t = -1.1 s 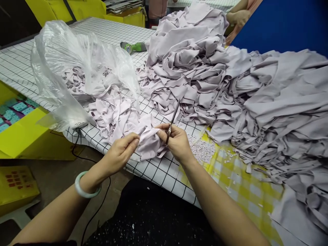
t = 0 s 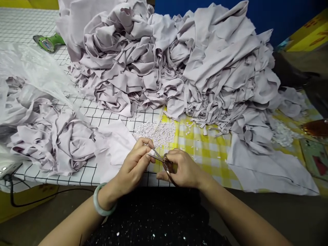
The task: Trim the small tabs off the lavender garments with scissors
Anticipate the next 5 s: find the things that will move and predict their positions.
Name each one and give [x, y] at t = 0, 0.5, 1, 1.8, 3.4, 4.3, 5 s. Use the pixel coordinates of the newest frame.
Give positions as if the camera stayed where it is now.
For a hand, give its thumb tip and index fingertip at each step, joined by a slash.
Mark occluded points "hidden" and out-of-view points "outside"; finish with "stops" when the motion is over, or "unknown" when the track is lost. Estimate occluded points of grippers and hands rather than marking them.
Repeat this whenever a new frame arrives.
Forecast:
metal scissors: [164, 162] [165, 160] [170, 158] [168, 162] [285, 26] [170, 132] [102, 149]
lavender garment: [117, 147] [118, 145] [120, 145] [116, 147] outside hidden hidden
lavender garment: hidden hidden hidden hidden hidden [69, 147] [37, 141]
left hand: [151, 152]/[154, 165] [155, 151]/[158, 163] [161, 150]/[164, 160] [159, 154]/[162, 166] outside [73, 123]/[67, 124] [73, 148]/[68, 161]
right hand: [153, 176]/[170, 173] [155, 172]/[173, 171] [162, 166]/[179, 170] [157, 173]/[178, 173] [237, 42]/[236, 45] [155, 140]/[163, 132] [87, 159]/[99, 145]

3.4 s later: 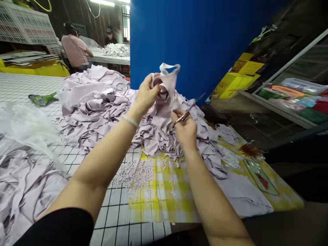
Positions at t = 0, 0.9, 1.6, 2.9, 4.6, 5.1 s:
metal scissors: [187, 113] [149, 172] [81, 202] [124, 203] [144, 179] [136, 200]
lavender garment: hidden [42, 207] [18, 204] [63, 203] [84, 204] [99, 220]
left hand: [159, 91]/[159, 85] [55, 177]/[48, 179] [53, 206]/[43, 224] [107, 198]/[114, 210] [92, 211]/[97, 189] [72, 201]/[73, 190]
right hand: [170, 118]/[173, 116] [135, 183]/[143, 173] [62, 219]/[79, 199] [111, 222]/[129, 210] [120, 195]/[131, 191] unknown

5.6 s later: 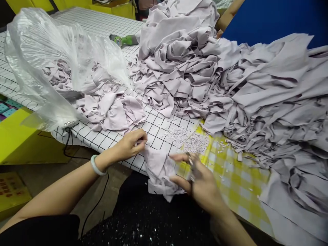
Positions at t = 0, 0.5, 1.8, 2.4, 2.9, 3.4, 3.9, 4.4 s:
metal scissors: [191, 164] [188, 146] [178, 156] [188, 159] [193, 157] [211, 166] outside hidden
lavender garment: [161, 171] [164, 167] [166, 170] [179, 169] [182, 169] [183, 166] [261, 138] hidden
left hand: [145, 142]/[146, 144] [156, 148]/[150, 155] [171, 141]/[175, 154] [187, 147]/[187, 157] [193, 148]/[193, 158] [192, 142]/[193, 153] [256, 136]/[265, 124] [156, 109]/[159, 102]
right hand: [161, 168]/[167, 153] [174, 152]/[177, 148] [164, 159]/[168, 158] [178, 165]/[194, 172] [183, 162]/[199, 173] [189, 167]/[197, 160] [309, 106]/[298, 107] unknown

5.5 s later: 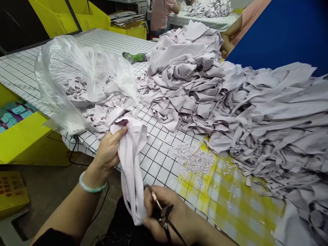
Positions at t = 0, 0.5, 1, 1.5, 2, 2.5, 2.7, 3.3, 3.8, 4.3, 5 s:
metal scissors: [163, 217] [163, 153] [161, 129] [160, 169] [179, 153] [160, 165] [187, 173] [198, 182] [200, 183] [221, 191] [178, 156]
lavender garment: [132, 157] [146, 165] [150, 155] [146, 149] [150, 149] [148, 156] [148, 149] [164, 152] [167, 153] [169, 152] [157, 150]
left hand: [131, 127]/[131, 127] [150, 129]/[149, 133] [155, 175]/[151, 175] [157, 183]/[155, 179] [149, 172]/[155, 177] [160, 156]/[163, 166] [173, 156]/[175, 168] [193, 169]/[195, 182] [198, 172]/[199, 184] [207, 179]/[209, 191] [145, 131]/[148, 131]
right hand: [146, 228]/[153, 213] [153, 157]/[162, 154] [154, 137]/[162, 134] [165, 174]/[160, 171] [166, 156]/[167, 151] [144, 170]/[152, 168] [168, 179]/[175, 174] [186, 188]/[202, 196] [189, 187]/[203, 197] [200, 187]/[205, 183] [168, 157]/[172, 153]

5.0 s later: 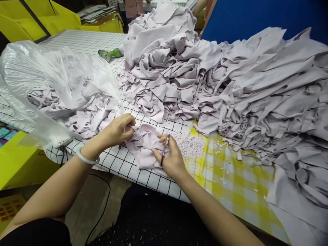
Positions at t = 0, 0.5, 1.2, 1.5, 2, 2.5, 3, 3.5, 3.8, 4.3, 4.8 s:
metal scissors: [166, 147] [161, 135] [237, 184] [191, 178] [207, 149] [181, 147] [182, 150] [151, 165] [179, 164] [190, 170] [194, 171]
lavender garment: [145, 145] [144, 146] [172, 189] [159, 180] [181, 172] [162, 172] [158, 167] [141, 184] [145, 182] [150, 169] [156, 170]
left hand: [130, 128]/[133, 128] [119, 127]/[129, 123] [135, 159]/[143, 160] [141, 151]/[138, 154] [147, 160]/[152, 146] [143, 152]/[138, 161] [127, 165]/[125, 174] [147, 142]/[154, 153] [165, 150]/[172, 159] [183, 160]/[186, 171] [189, 163]/[191, 174]
right hand: [156, 150]/[160, 145] [157, 137]/[159, 136] [197, 189]/[205, 185] [165, 187]/[172, 178] [178, 156]/[186, 149] [165, 161]/[165, 153] [160, 153]/[168, 152] [134, 164]/[142, 161] [166, 173]/[175, 167] [177, 179]/[196, 182] [181, 179]/[201, 186]

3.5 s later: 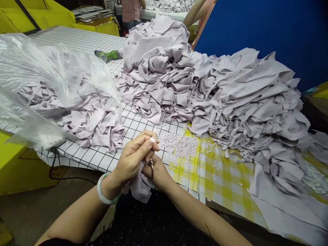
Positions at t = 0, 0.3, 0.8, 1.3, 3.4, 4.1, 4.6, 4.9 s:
metal scissors: [152, 164] [178, 162] [188, 167] [192, 168] hidden [159, 133] [152, 137] [157, 131]
lavender garment: [141, 183] [147, 180] [155, 166] [162, 167] [228, 67] stops
left hand: [151, 140]/[157, 150] [167, 148]/[173, 157] [182, 157]/[185, 167] [188, 159]/[190, 170] [183, 136]/[186, 132] [139, 130]/[139, 135] [137, 136]/[138, 146] [149, 141]/[153, 149]
right hand: [136, 162]/[142, 160] [166, 171]/[173, 165] [177, 176]/[193, 178] [181, 175]/[198, 181] unknown

